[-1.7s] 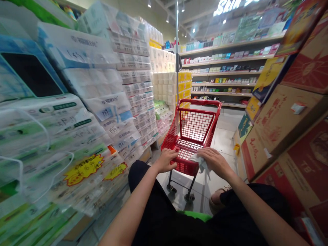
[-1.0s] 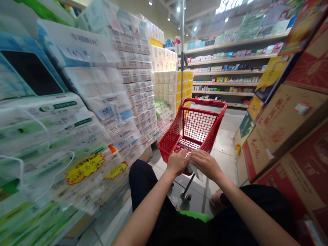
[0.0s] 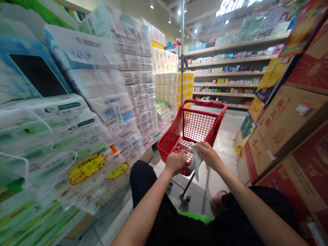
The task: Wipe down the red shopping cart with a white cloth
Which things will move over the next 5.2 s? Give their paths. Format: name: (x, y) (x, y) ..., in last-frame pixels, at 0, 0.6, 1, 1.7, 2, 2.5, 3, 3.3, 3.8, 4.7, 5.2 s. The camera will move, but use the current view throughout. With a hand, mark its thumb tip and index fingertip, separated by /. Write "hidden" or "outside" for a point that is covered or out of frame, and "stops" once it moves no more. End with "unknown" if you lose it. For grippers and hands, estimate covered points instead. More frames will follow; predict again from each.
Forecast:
red shopping cart: (191, 139) (190, 139) (190, 139) (191, 139) (192, 139) (196, 139) (197, 139) (198, 140) (197, 140) (192, 139) (193, 139)
white cloth: (195, 159) (192, 168) (202, 158) (201, 168) (205, 167) (195, 168) (208, 169) (198, 168) (210, 171) (198, 172) (182, 170)
left hand: (186, 156)/(186, 154) (189, 166)/(187, 151) (194, 168)/(190, 152) (193, 166)/(197, 152) (183, 162)/(182, 154) (190, 161)/(189, 157) (194, 165)/(193, 154) (192, 162)/(194, 153) (195, 166)/(194, 152) (202, 166)/(197, 163) (186, 161)/(183, 160)
right hand: (198, 151)/(193, 148) (191, 161)/(190, 159) (200, 150)/(198, 149) (198, 164)/(196, 161) (205, 162)/(203, 160) (194, 160)/(194, 158) (206, 164)/(206, 158) (199, 167)/(197, 158) (210, 164)/(209, 160) (207, 164)/(204, 161) (208, 160)/(206, 161)

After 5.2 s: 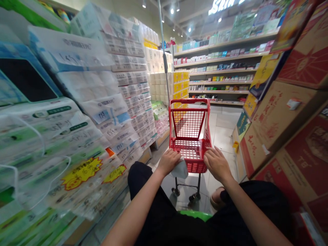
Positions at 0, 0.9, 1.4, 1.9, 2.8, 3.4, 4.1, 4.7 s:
white cloth: (179, 169) (176, 165) (176, 144) (175, 160) (180, 163) (179, 163) (191, 171) (197, 171)
left hand: (183, 160)/(180, 159) (178, 154)/(182, 153) (181, 147)/(181, 146) (177, 146)/(181, 147) (181, 154)/(183, 154) (182, 152)/(184, 153) (186, 157)/(189, 148) (190, 160)/(186, 161)
right hand: (205, 157)/(202, 159) (195, 164)/(196, 167) (196, 166)/(197, 169) (195, 166)/(196, 169) (199, 166)/(200, 168) (196, 164)/(199, 167) (191, 157)/(190, 148) (195, 163)/(197, 163)

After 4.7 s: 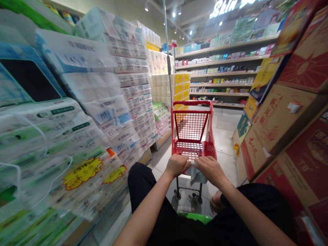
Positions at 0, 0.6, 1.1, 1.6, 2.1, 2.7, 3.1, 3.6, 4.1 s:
white cloth: (197, 174) (203, 170) (192, 172) (199, 161) (191, 158) (190, 154) (190, 153) (185, 158) (202, 152)
left hand: (190, 162)/(187, 163) (184, 162)/(179, 165) (173, 156)/(171, 161) (167, 154)/(165, 158) (187, 155)/(184, 155) (180, 160)/(181, 156) (184, 160)/(179, 159) (183, 163)/(176, 160) (182, 160)/(175, 160)
right hand: (195, 165)/(198, 165) (206, 160)/(203, 159) (192, 168)/(194, 166) (196, 150)/(196, 150) (190, 147)/(190, 147) (190, 145)/(192, 145) (189, 145)/(190, 146) (185, 155)/(186, 152) (201, 144)/(200, 141)

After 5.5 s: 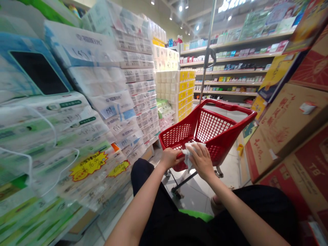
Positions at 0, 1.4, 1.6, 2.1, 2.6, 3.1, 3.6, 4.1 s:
white cloth: (191, 153) (199, 156) (200, 157) (193, 159) (203, 152) (195, 165) (185, 167) (201, 170)
left hand: (185, 158)/(179, 156) (189, 160)/(183, 157) (190, 159)/(187, 150) (193, 160)/(191, 151) (204, 152)/(200, 148) (193, 161)/(189, 159) (183, 159)/(181, 155) (200, 162)/(196, 156)
right hand: (192, 156)/(189, 147) (200, 151)/(198, 145) (200, 149)/(197, 146) (202, 145)/(196, 146) (206, 144)/(202, 147) (207, 142)/(204, 147) (205, 142)/(204, 146) (201, 152)/(199, 155)

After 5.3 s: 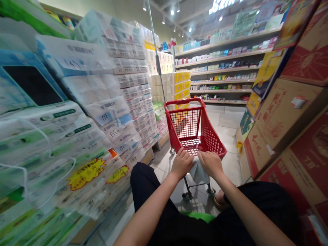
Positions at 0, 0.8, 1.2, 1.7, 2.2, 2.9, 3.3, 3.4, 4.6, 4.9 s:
red shopping cart: (192, 135) (190, 138) (188, 137) (184, 135) (182, 137) stops
white cloth: (199, 172) (180, 155) (184, 154) (187, 154) (182, 154) (186, 149) (184, 151) (180, 150) (175, 148) (164, 138)
left hand: (195, 162)/(193, 159) (179, 151)/(186, 148) (201, 168)/(200, 163) (206, 163)/(205, 158) (185, 147)/(186, 145) (203, 155)/(203, 152) (188, 146)/(188, 143) (185, 143)/(184, 141) (177, 142)/(180, 139) (177, 141)/(179, 139)
right hand: (199, 154)/(200, 158) (205, 158)/(206, 162) (208, 153)/(209, 158) (206, 151)/(202, 152) (209, 150)/(206, 153) (204, 156)/(208, 158) (206, 156)/(211, 159) (207, 155)/(210, 158) (202, 158)/(207, 158) (202, 157)/(207, 158)

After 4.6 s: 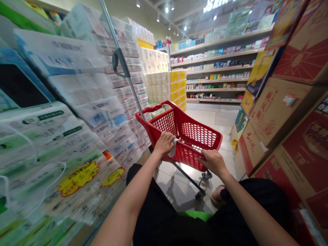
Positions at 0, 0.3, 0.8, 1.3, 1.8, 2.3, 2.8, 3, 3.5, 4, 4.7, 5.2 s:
white cloth: (172, 148) (161, 138) (188, 155) (187, 160) (184, 158) (196, 169) (187, 169) (184, 171) (213, 165) (187, 178) (196, 166) (206, 162)
left hand: (174, 143)/(177, 139) (174, 141)/(175, 139) (204, 154)/(206, 148) (181, 145)/(183, 141) (180, 145)/(182, 141) (182, 147)/(182, 147) (177, 145)/(177, 146) (173, 145)/(174, 145) (173, 143)/(174, 144) (191, 150)/(189, 149) (191, 166)/(185, 162) (187, 170)/(179, 165)
right hand: (199, 157)/(204, 158) (199, 156)/(203, 158) (204, 160)/(204, 144) (188, 152)/(192, 152) (184, 150)/(186, 149) (199, 164)/(201, 164) (191, 165)/(191, 163) (189, 168)/(186, 163) (212, 155)/(210, 153) (185, 166)/(186, 163) (195, 159)/(195, 157) (205, 158)/(200, 154)

